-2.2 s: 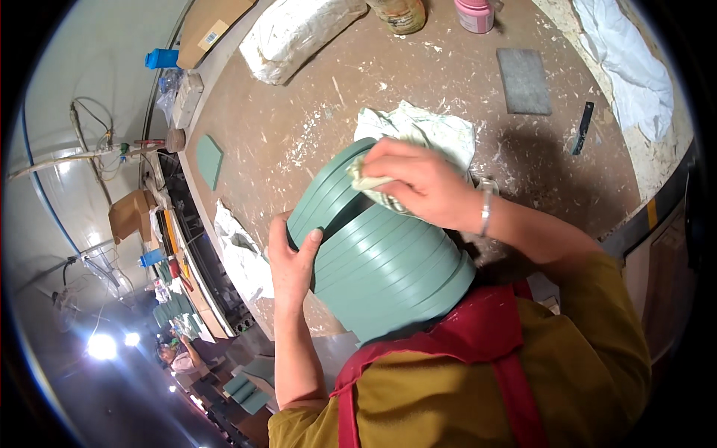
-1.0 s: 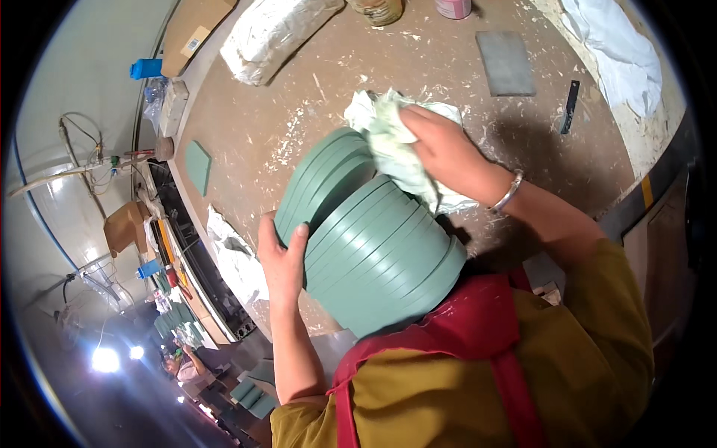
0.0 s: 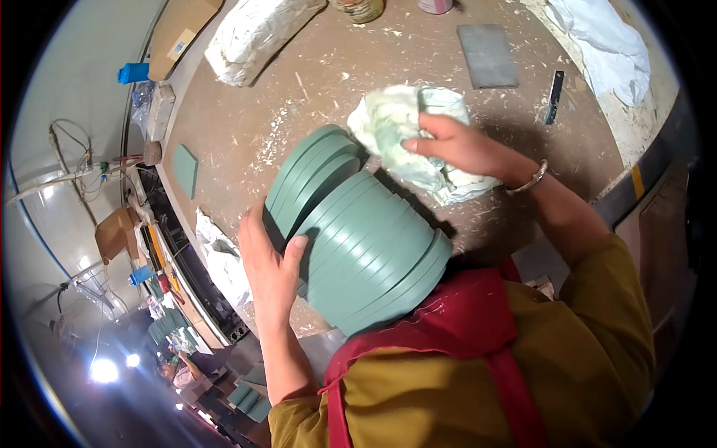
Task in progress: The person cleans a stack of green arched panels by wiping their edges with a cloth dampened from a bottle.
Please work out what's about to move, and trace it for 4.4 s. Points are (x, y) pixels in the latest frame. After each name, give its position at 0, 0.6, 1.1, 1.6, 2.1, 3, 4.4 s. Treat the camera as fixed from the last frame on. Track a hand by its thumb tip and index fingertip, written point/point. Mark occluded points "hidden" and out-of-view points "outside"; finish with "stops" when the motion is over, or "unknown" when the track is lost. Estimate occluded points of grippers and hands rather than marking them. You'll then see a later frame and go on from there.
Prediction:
green-stained wiping cloth: (412, 140) (433, 172) (440, 164) (444, 162) (444, 169) (454, 163) (402, 191)
left hand: (309, 234)/(262, 203) (334, 234)/(271, 204) (281, 246)/(265, 218) (314, 235)/(270, 214) (358, 247)/(286, 212) (342, 234)/(281, 203) (359, 274)/(289, 217)
right hand: (403, 147)/(397, 140) (406, 256)/(400, 265) (431, 212)/(429, 206) (449, 238)/(431, 229) (431, 256)/(418, 259) (451, 220)/(436, 215) (409, 255)/(384, 250)

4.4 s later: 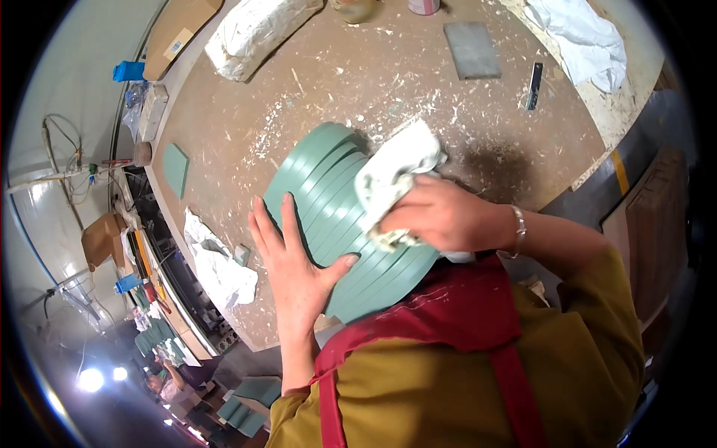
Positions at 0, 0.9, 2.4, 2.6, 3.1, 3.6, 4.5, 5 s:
stack of green arched panels: (345, 222) (348, 220) (355, 221) (347, 226) (343, 232) (349, 227) (328, 276) (282, 306)
green-stained wiping cloth: (398, 174) (413, 178) (440, 170) (438, 165) (445, 164) stops
left hand: (356, 258)/(286, 198) (354, 256)/(286, 198) (344, 241)/(291, 197) (276, 229)/(263, 197) (261, 262)/(273, 225) (247, 230)/(274, 202) (271, 234)/(299, 213) (313, 356)/(292, 322)
right hand: (408, 231)/(384, 225) (411, 236)/(400, 236) (435, 198)/(423, 186) (438, 153)/(426, 128) (333, 139)/(324, 145) (346, 129)/(336, 135) (276, 243)/(290, 211) (234, 245)/(250, 228)

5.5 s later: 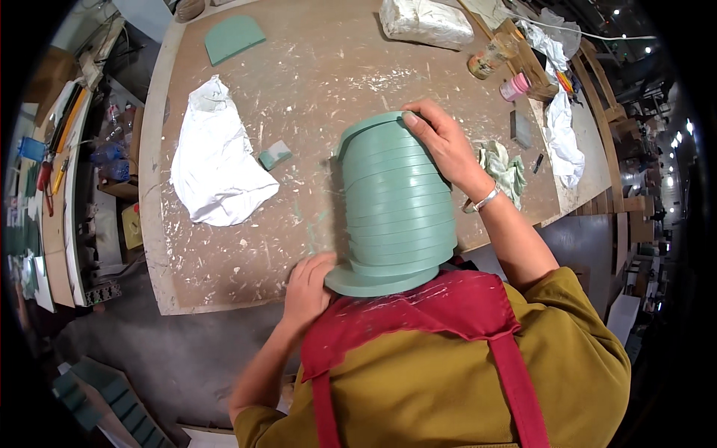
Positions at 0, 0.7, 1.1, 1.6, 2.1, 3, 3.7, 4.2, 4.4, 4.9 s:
stack of green arched panels: (394, 204) (400, 201) (395, 195) (361, 206) (382, 201) (380, 196) (383, 193) (389, 192) (395, 193) (387, 196)
green-stained wiping cloth: (501, 170) (501, 170) (501, 170) (501, 170) (466, 157) (431, 154) (434, 175) (428, 184) (431, 193) (471, 142)
left hand: (329, 284)/(329, 265) (345, 146)/(342, 125) (335, 130)/(341, 119) (320, 128)/(331, 131) (383, 138)/(339, 112) (367, 134)/(329, 117) (370, 131)/(338, 118) (377, 129)/(346, 115) (382, 129)/(351, 114) (334, 126)/(341, 121)
right hand: (406, 119)/(402, 116) (441, 110)/(404, 109) (445, 127)/(410, 109) (495, 161)/(495, 137) (458, 180)/(466, 148) (426, 153)/(422, 131) (435, 196)/(429, 166) (425, 203)/(417, 178) (429, 209)/(425, 188) (470, 173)/(469, 144)

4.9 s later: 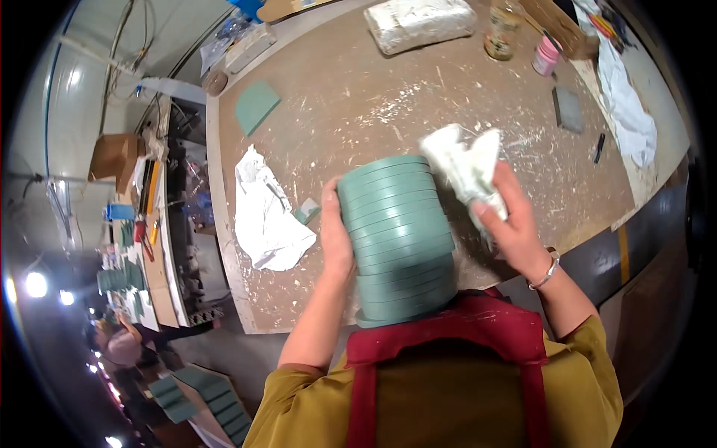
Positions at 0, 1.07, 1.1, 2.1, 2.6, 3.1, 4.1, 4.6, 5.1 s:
green-stained wiping cloth: (468, 174) (383, 149) (382, 143) (454, 134) (405, 154) (412, 153) (474, 177) (398, 180) (410, 215)
left hand: (327, 191)/(345, 175) (355, 186)/(365, 176) (353, 186)/(364, 176) (349, 188)/(356, 173) (373, 202)/(379, 170) (366, 187)/(376, 171) (348, 173)/(374, 173) (351, 178)/(370, 176) (349, 171)/(367, 165)
right hand: (473, 211)/(473, 173) (387, 162)/(390, 140) (391, 154)/(395, 131) (456, 115)/(454, 103) (416, 176)/(412, 155) (432, 175)/(416, 149) (482, 159)/(472, 150) (423, 197)/(408, 190) (447, 247)/(430, 237)

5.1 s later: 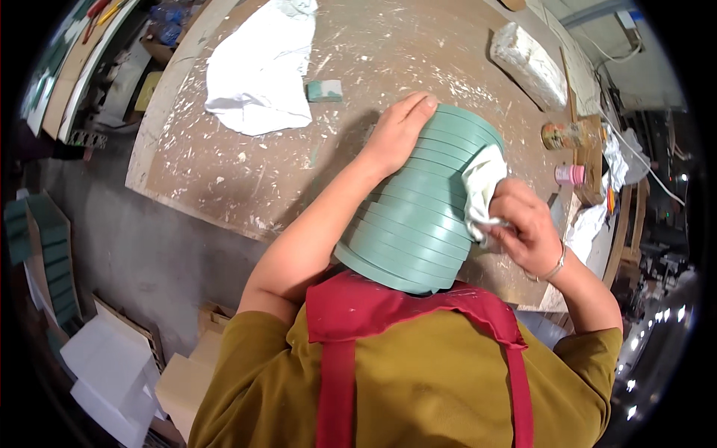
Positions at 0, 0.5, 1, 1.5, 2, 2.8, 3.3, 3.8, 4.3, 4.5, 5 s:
stack of green arched panels: (419, 202) (420, 195) (426, 197) (423, 199) (416, 199) (428, 205) (407, 197) (463, 232) (411, 222) (417, 215) (405, 216)
green-stained wiping cloth: (484, 190) (451, 200) (494, 163) (501, 191) (500, 182) (514, 184) stops
left hand: (428, 99)/(436, 109) (429, 105)/(435, 114) (409, 96)/(426, 109) (403, 96)/(416, 110) (391, 100)/(406, 114) (452, 129)/(449, 122) (384, 143)/(381, 123) (428, 173)/(436, 167) (323, 278)/(348, 255) (305, 281)/(344, 250) (288, 230)/(301, 204)
right hand: (485, 239)/(486, 221) (423, 258)/(412, 257) (490, 182)/(489, 167) (519, 197)/(518, 179) (528, 177)/(539, 161) (490, 147)/(461, 137) (473, 151)/(445, 140) (539, 209)/(515, 203) (441, 150)/(458, 154) (461, 151)/(466, 145) (473, 155)/(466, 149)

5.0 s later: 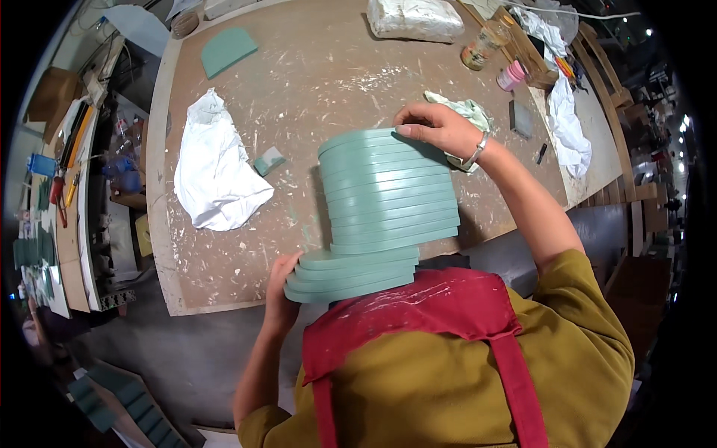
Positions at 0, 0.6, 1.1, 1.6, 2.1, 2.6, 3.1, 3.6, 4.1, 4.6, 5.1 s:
stack of green arched panels: (383, 213) (392, 200) (392, 189) (386, 195) (352, 205) (383, 198) (392, 200) (384, 198) (394, 199) (400, 198) (403, 204)
small green-grey sanding sponge: (269, 161) (269, 161) (269, 161) (269, 161) (269, 161) (269, 161) (270, 164) (386, 71) (430, 107) (454, 124) (452, 154)
left hand: (307, 278)/(305, 253) (300, 239)/(295, 216) (316, 135)/(328, 130) (310, 140)/(318, 137) (297, 139)/(311, 140) (311, 143)/(321, 141) (265, 153)/(255, 139) (369, 64)/(373, 56) (394, 116)/(388, 116) (407, 125)/(392, 128) (406, 124)/(392, 126)
right hand: (400, 132)/(395, 129) (433, 118)/(410, 117) (459, 126)/(427, 112) (449, 212)/(432, 175) (463, 159)/(448, 131) (439, 170)/(429, 136) (419, 130)/(409, 117) (426, 96)/(399, 106) (445, 106)/(420, 100) (455, 133)/(452, 110) (448, 153)/(453, 138)

